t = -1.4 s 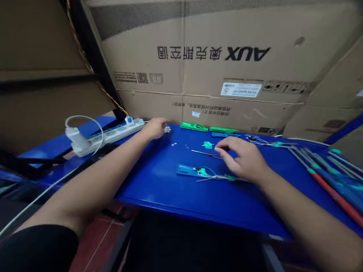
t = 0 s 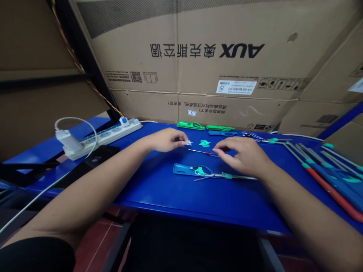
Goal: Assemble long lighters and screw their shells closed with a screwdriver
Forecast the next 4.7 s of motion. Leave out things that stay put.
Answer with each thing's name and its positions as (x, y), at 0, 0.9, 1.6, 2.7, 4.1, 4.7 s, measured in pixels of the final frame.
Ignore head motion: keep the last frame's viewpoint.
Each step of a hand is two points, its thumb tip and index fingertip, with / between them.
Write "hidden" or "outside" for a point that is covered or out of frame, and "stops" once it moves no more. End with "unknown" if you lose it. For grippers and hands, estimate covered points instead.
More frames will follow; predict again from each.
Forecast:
clear gas cartridge: (186, 143) (211, 152) (165, 138) hidden (163, 140) (163, 140)
clear gas cartridge: (159, 135) (159, 135) hidden (198, 141) (208, 155) (194, 163)
left hand: (186, 144)/(188, 145) (208, 153)/(213, 151) (167, 140)/(166, 137) (201, 150)/(200, 147) (194, 152)/(208, 150) (190, 164)/(196, 165)
right hand: (217, 151)/(215, 152) (219, 150)/(217, 151) (220, 150)/(218, 150) (219, 150)/(216, 151) (216, 154)/(213, 158) (204, 164)/(198, 163)

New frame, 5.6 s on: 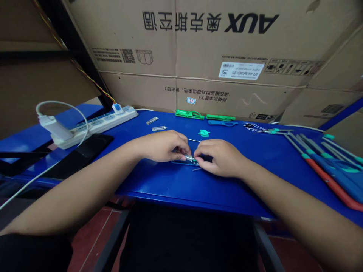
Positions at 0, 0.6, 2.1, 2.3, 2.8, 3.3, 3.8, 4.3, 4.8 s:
clear gas cartridge: (190, 159) (199, 144) (182, 160) stops
left hand: (186, 159)/(191, 160) (193, 147)/(199, 143) (187, 161)/(188, 157) (188, 163)/(188, 158) (188, 162)/(189, 157) (188, 162)/(186, 159) stops
right hand: (199, 159)/(194, 161) (213, 145)/(209, 145) (194, 158)/(194, 159) (194, 158)/(193, 158) (199, 163)/(194, 163) (200, 160)/(198, 162) (196, 161)/(196, 162) stops

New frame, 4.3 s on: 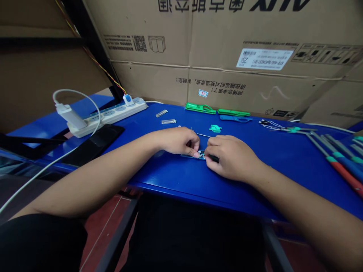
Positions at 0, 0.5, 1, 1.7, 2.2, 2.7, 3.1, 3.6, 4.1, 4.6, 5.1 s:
left hand: (198, 158)/(195, 154) (198, 158)/(195, 154) (198, 158)/(196, 154) (198, 158)/(195, 154) (198, 158)/(196, 154) (198, 157)/(196, 154) (197, 157)/(196, 154) (197, 157)/(195, 155) (197, 158)/(197, 154) (199, 158)/(200, 154) (199, 160)/(205, 158)
right hand: (208, 156)/(208, 159) (207, 156)/(206, 158) (208, 156)/(207, 159) (208, 156)/(207, 159) (207, 156)/(207, 158) (207, 157)/(207, 160) (206, 154)/(205, 161) (217, 155)/(210, 153) (212, 164)/(205, 160) (213, 159)/(209, 159) (214, 162)/(209, 161)

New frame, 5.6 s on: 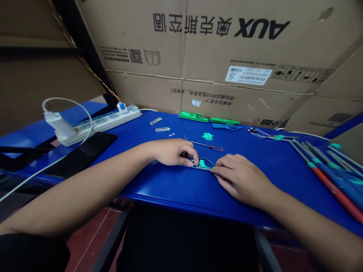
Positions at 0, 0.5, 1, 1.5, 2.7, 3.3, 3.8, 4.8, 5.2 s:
blue lighter shell cover: (226, 127) (226, 127) (226, 127) (226, 127) (226, 127) (226, 127) (219, 124) (192, 161) (194, 163)
left hand: (192, 166)/(197, 167) (192, 167)/(198, 170) (190, 168)/(197, 167) (191, 168)/(197, 167) (192, 164)/(198, 161) (192, 155)/(197, 156) (196, 144)/(204, 122) (190, 154)/(189, 155) (184, 169)/(192, 163)
right hand: (217, 175)/(210, 173) (215, 174)/(209, 171) (215, 176)/(208, 174) (215, 179)/(209, 174) (222, 168)/(215, 168) (237, 134)/(234, 133) (229, 128)/(229, 131) (201, 169)/(196, 159) (199, 171)/(195, 161)

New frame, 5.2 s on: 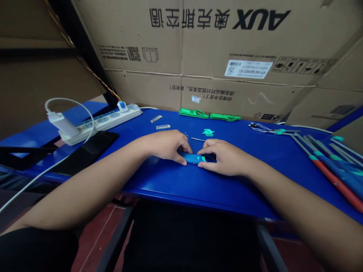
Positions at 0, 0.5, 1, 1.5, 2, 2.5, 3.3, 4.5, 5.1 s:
blue long lighter body with metal tube: (203, 162) (203, 161) (206, 146) (205, 140) (206, 141) (199, 120) (194, 129) (194, 129) (189, 124)
blue lighter shell cover: (195, 159) (198, 158) (200, 145) (199, 139) (204, 140) (194, 133) (203, 141) (205, 139) (201, 131)
left hand: (185, 164)/(193, 158) (192, 165)/(192, 160) (193, 149)/(190, 149) (197, 144)/(194, 145) (201, 142)/(193, 143) (195, 114)/(195, 123) (199, 121)/(207, 120) (198, 122)/(201, 123) (187, 112)/(189, 120)
right hand: (200, 166)/(196, 157) (209, 170)/(206, 154) (220, 150)/(218, 149) (218, 142)/(210, 140) (218, 143)/(209, 140) (192, 147)/(202, 154) (196, 153)/(194, 131) (200, 150)/(199, 124) (205, 146)/(206, 141)

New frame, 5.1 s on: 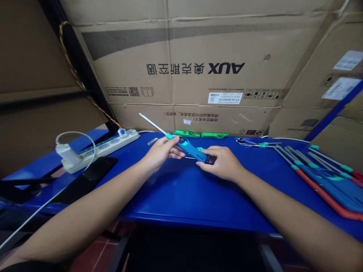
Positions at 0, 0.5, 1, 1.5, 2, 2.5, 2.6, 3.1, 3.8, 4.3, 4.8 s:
blue long lighter body with metal tube: (182, 145) (174, 175) (174, 173) (174, 173) (174, 173) (174, 173) (174, 173) (187, 174) (189, 175) stops
blue lighter shell cover: (192, 151) (186, 176) (186, 174) (186, 174) (186, 174) (186, 174) (186, 174) (195, 174) stops
tiny metal screw: hidden (179, 154) (179, 154) (179, 154) (178, 154) (196, 152) (197, 152) hidden hidden hidden hidden
left hand: (179, 136)/(182, 141) (175, 148)/(177, 148) (175, 154)/(174, 158) (168, 149)/(170, 150) (174, 155)/(174, 155) (199, 154)/(198, 156) (198, 153)/(200, 152) (200, 181)/(202, 174) (198, 183)/(202, 174) stops
right hand: (198, 164)/(199, 159) (198, 184)/(201, 183) (200, 178)/(195, 164) (204, 170)/(199, 160) (201, 168)/(197, 160) (198, 156)/(193, 154) (201, 153)/(196, 153) (202, 170)/(200, 173) (204, 176)/(197, 178) (207, 178)/(201, 179) (206, 179)/(202, 180)

